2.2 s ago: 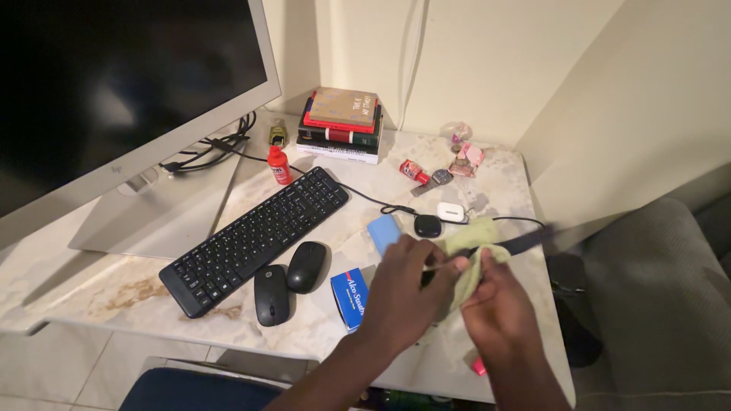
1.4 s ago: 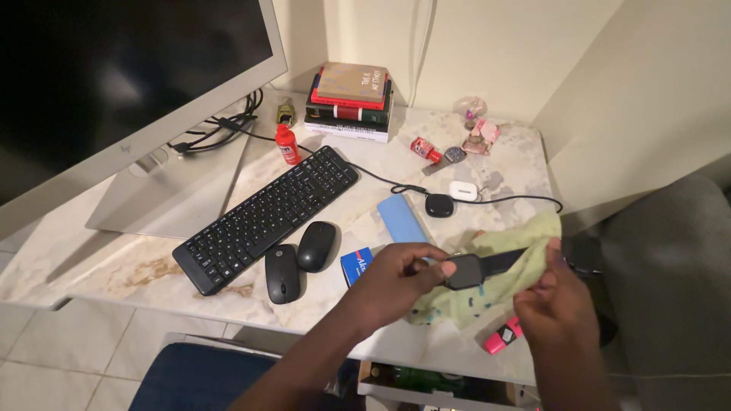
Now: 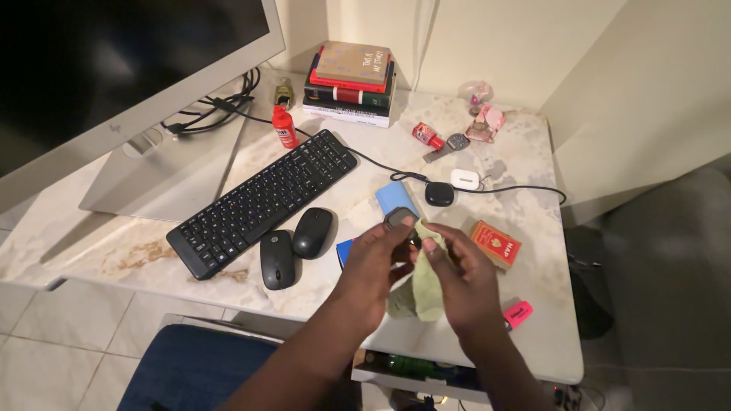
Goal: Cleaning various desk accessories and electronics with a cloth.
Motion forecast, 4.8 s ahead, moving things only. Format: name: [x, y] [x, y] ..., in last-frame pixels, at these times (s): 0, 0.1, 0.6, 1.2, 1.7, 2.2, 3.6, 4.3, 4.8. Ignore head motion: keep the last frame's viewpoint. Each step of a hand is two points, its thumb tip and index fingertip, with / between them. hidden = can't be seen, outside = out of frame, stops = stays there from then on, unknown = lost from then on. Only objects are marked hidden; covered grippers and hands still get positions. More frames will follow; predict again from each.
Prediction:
dark smartwatch: [401, 219] [401, 219] [365, 204] [470, 233] [481, 223] stops
light green cloth: [424, 280] [422, 281] [449, 286] [477, 285] [483, 274] [475, 264] [398, 194] [376, 190] [453, 249]
light blue glasses case: [395, 201] [395, 201] [395, 201] [395, 201] [432, 194] [415, 191] [387, 167] [384, 213] [414, 258]
left hand: [407, 223]/[404, 239] [404, 224]/[400, 237] [361, 202]/[364, 212] [475, 245]/[470, 224] [426, 236]/[391, 208] [417, 221]/[369, 198] [355, 173]/[391, 175] [367, 201]/[389, 194] [409, 234]/[421, 240]
right hand: [426, 245]/[422, 228] [426, 245]/[422, 232] [468, 258]/[458, 256] [496, 259]/[496, 249] [506, 245]/[499, 236] [497, 236]/[487, 228] [397, 241]/[368, 199] [392, 240]/[376, 212] [476, 230]/[466, 213]

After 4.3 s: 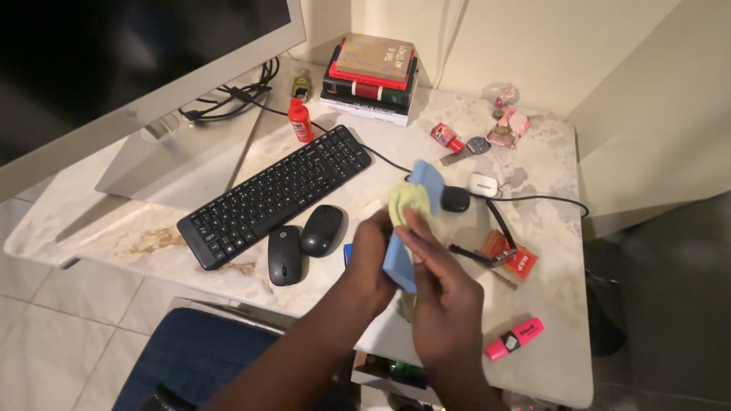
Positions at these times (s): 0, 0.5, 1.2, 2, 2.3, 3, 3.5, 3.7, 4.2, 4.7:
light green cloth: [409, 211] [478, 271] [477, 308] [463, 286] stops
light blue glasses case: [411, 228] [436, 275] [433, 258] [422, 235] [433, 254] stops
black computer mouse: [284, 255] [284, 255] [284, 255] [296, 241] [292, 243] [300, 239] [364, 181] [401, 155] [440, 115] [437, 113]
black computer mouse: [322, 229] [322, 229] [322, 229] [322, 229] [322, 233] [332, 222] [404, 179] [440, 154] [463, 116] [450, 106]
left hand: [393, 212]/[416, 207] [434, 251]/[444, 257] [440, 258]/[431, 245] [310, 262]/[283, 229] [302, 261]/[266, 230] [312, 261]/[279, 242] [377, 192]/[372, 188] [410, 164]/[403, 166] [454, 119]/[432, 112] [446, 121]/[433, 106]
right hand: [418, 260]/[404, 229] [504, 251]/[495, 233] [516, 295]/[509, 275] [409, 240]/[401, 225] [323, 237]/[318, 212] [320, 233]/[321, 219] [410, 163]/[414, 157] [458, 136]/[455, 135] [465, 104]/[472, 98] [442, 100]/[452, 90]

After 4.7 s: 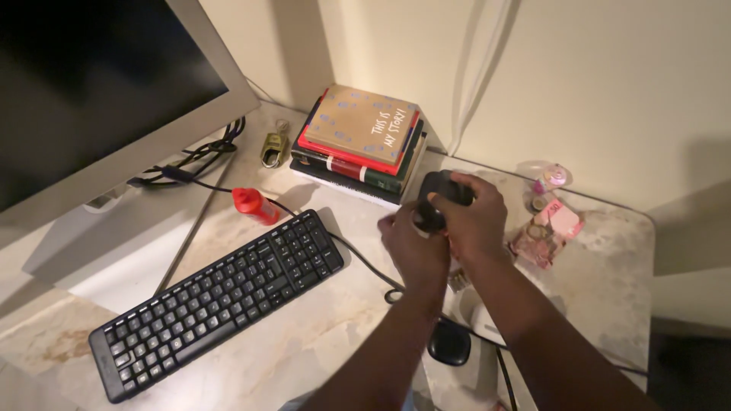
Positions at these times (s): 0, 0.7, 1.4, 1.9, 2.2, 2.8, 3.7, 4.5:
light blue glasses case: outside outside outside outside outside outside [409, 404] [354, 384]
black computer mouse: [431, 203] [433, 196] [431, 172] [426, 180] stops
black computer mouse: [450, 194] [451, 185] [444, 162] [441, 178] stops
left hand: [437, 228]/[418, 206] [417, 220]/[426, 219] [413, 196]/[426, 189] [403, 210]/[412, 208] [375, 278]/[387, 263] outside/[292, 383] outside/[259, 408] outside
right hand: [433, 196]/[452, 177] [436, 201]/[449, 163] [427, 173]/[448, 144] [457, 198]/[468, 175] [447, 282]/[453, 251] outside/[456, 358] outside outside

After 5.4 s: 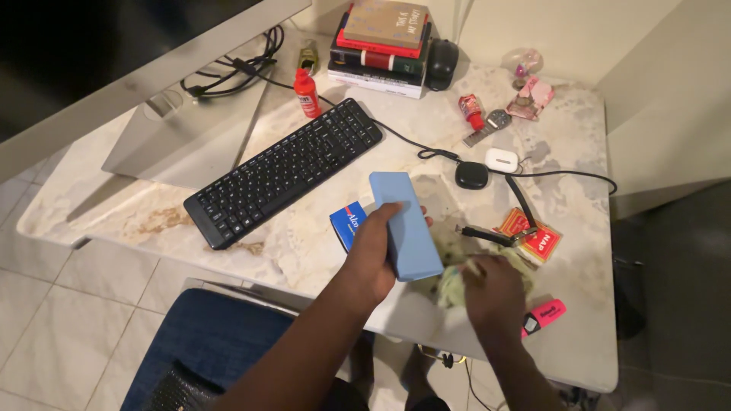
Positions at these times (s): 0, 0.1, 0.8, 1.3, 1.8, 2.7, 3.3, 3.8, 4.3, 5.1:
light green cloth: [474, 274] [471, 255] [435, 112] [442, 108] [469, 104] [508, 180] [458, 125] [459, 136] [452, 152] [537, 146]
light blue glasses case: [405, 226] [408, 222] [424, 207] [418, 99] [421, 119] [426, 155] [472, 159] [469, 189] [458, 213] [468, 203]
left hand: [399, 206]/[416, 206] [399, 199]/[412, 201] [411, 136]/[453, 141] [416, 121]/[411, 120] [450, 131]/[491, 136] [398, 140]/[432, 123] [445, 150]/[481, 152] [455, 171]/[474, 172] [476, 214]/[478, 208] [476, 167]/[503, 191]
right hand: [462, 270]/[471, 259] [486, 252]/[495, 250] [450, 127]/[474, 80] [412, 145]/[440, 107] [441, 92]/[502, 58] [530, 158]/[498, 141] [473, 126]/[484, 97] [499, 121]/[516, 93] [496, 134]/[491, 146] [575, 127]/[546, 109]

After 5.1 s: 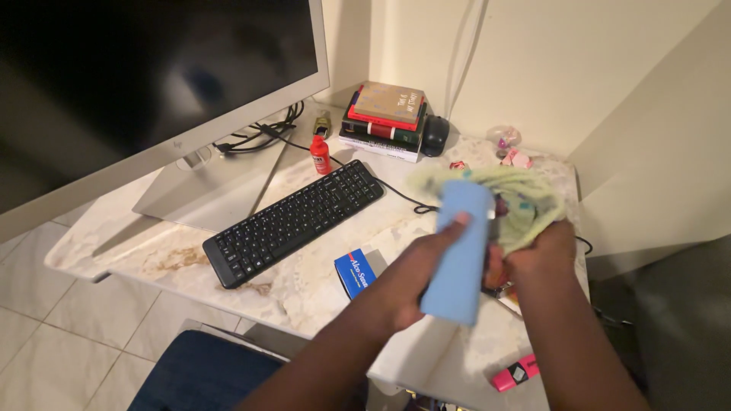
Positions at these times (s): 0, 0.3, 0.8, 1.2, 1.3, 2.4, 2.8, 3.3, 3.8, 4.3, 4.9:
light green cloth: [514, 203] [464, 214] [434, 196] [446, 252] [432, 222] [477, 269] [417, 229] [418, 260] [426, 226] [409, 254] [454, 243]
light blue glasses case: [459, 251] [426, 218] [408, 220] [408, 220] [414, 220] [381, 220] [403, 188] [381, 213] [394, 225] [383, 234] [386, 242]
left hand: [461, 216]/[485, 238] [417, 190]/[430, 192] [389, 193]/[428, 189] [395, 180]/[433, 194] [421, 195]/[444, 202] [344, 180]/[401, 189] [386, 176]/[439, 192] [366, 195]/[392, 202] [380, 192]/[397, 197] [374, 193]/[394, 181] [366, 200]/[397, 205]
right hand: [544, 190]/[520, 174] [469, 208]/[478, 189] [430, 216]/[427, 217] [436, 233]/[429, 221] [407, 232]/[424, 198] [530, 231]/[489, 212] [380, 240]/[403, 215] [402, 232]/[399, 233] [409, 198]/[423, 189] [386, 238]/[390, 230] [435, 227]/[443, 226]

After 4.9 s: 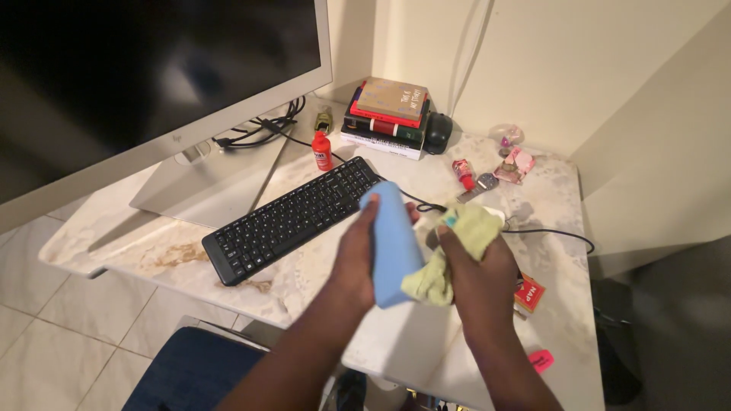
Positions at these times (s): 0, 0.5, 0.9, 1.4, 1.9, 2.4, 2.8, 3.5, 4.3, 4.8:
light green cloth: [457, 245] [430, 293] [430, 293] [430, 293] [430, 293] [430, 293] [430, 293] [430, 293] [430, 293] hidden
light blue glasses case: [393, 243] [392, 252] [429, 238] [443, 249] [457, 211] [449, 204] [480, 197] [478, 188] [398, 166] [391, 76]
blue alcohol swabs box: [342, 262] [342, 262] [342, 262] [357, 271] [342, 245] stops
left hand: [373, 200]/[404, 206] [363, 227]/[382, 229] [404, 238]/[418, 230] [362, 303]/[376, 271] [380, 255]/[379, 242] [442, 206]/[446, 209] [460, 196]/[476, 201] [481, 183]/[479, 190] [394, 171]/[386, 169] [394, 94]/[396, 98]
right hand: [444, 229]/[451, 229] [416, 250]/[416, 245] [419, 280]/[450, 245] [430, 277]/[456, 260] [438, 240]/[475, 212] [450, 228]/[472, 199] [525, 200]/[511, 195] [499, 231]/[497, 199] [426, 185]/[439, 164] [414, 102]/[421, 85]

